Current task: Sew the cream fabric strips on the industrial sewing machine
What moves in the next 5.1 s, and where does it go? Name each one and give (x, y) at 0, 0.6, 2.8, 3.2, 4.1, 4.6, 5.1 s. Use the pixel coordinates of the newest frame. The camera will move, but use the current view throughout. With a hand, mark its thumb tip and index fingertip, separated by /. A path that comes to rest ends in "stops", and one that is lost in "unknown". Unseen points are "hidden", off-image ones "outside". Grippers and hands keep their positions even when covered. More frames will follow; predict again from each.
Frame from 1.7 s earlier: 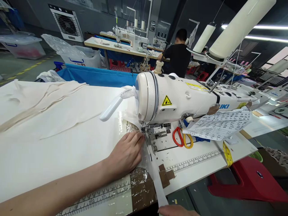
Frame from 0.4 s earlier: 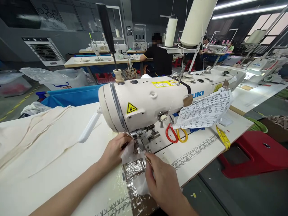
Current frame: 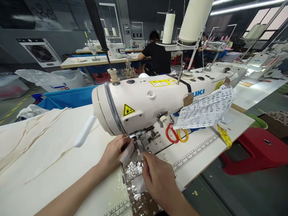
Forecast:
sheer white fabric piece: (131, 158) (131, 156) (144, 169) (146, 167) (147, 185) (142, 188) (140, 188)
wooden-handled awl: hidden hidden hidden hidden hidden (154, 173) (150, 166)
left hand: (132, 143)/(132, 144) (132, 142)/(131, 144) (128, 159)/(138, 148) (125, 156)/(137, 146) (127, 152)/(138, 147) (127, 150)/(137, 146) (129, 154)/(137, 149)

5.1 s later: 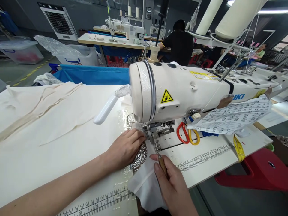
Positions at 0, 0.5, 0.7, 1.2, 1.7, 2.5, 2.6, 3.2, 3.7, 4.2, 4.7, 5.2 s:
sheer white fabric piece: (148, 177) (145, 173) (145, 171) (134, 180) (141, 158) (141, 153) stops
wooden-handled awl: (160, 159) (156, 157) (156, 153) (143, 171) (157, 157) hidden hidden hidden hidden hidden hidden hidden
left hand: (140, 142)/(148, 139) (139, 141)/(145, 135) (141, 142)/(144, 137) (145, 141)/(144, 140) (141, 131)/(144, 135) (145, 131)/(144, 134) (145, 132)/(144, 134) (145, 131)/(141, 136) (144, 131)/(139, 136) (143, 132)/(141, 134) (143, 132)/(139, 135) (142, 132)/(142, 132)
right hand: (156, 161)/(150, 158) (154, 158)/(147, 154) (150, 156)/(145, 153) (139, 176)/(128, 172) (157, 163)/(154, 152) (157, 152)/(152, 145) (157, 152)/(152, 144) (158, 155)/(151, 145) (157, 154)/(152, 146) stops

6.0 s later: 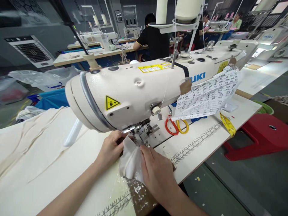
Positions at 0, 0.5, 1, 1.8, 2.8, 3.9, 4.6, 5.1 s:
sheer white fabric piece: (130, 159) (132, 162) (141, 184) (143, 180) (139, 166) (137, 158) (122, 137) (118, 134)
wooden-handled awl: hidden hidden hidden (151, 174) (143, 164) (155, 171) (167, 167) (167, 165)
left hand: (129, 136)/(129, 139) (124, 141)/(133, 140) (131, 151)/(138, 142) (132, 155)/(135, 140) (134, 161)/(139, 145) (136, 159)/(138, 143) (138, 160)/(139, 144) (138, 163)/(139, 145)

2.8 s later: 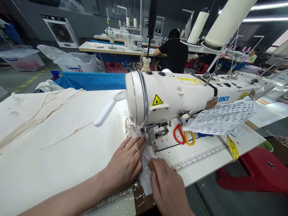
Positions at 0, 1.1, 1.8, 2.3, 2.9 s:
sheer white fabric piece: (145, 163) (144, 155) (134, 132) (132, 128) (130, 124)
wooden-handled awl: (149, 163) (160, 172) (172, 172) (172, 169) (148, 165)
left hand: (142, 157)/(148, 144) (143, 156)/(147, 141) (145, 157)/(148, 143) (145, 159)/(148, 144) (141, 149)/(144, 139)
right hand: (157, 170)/(149, 162) (162, 178)/(156, 168) (169, 177)/(165, 175) (172, 175)/(170, 163) (146, 163)/(140, 157)

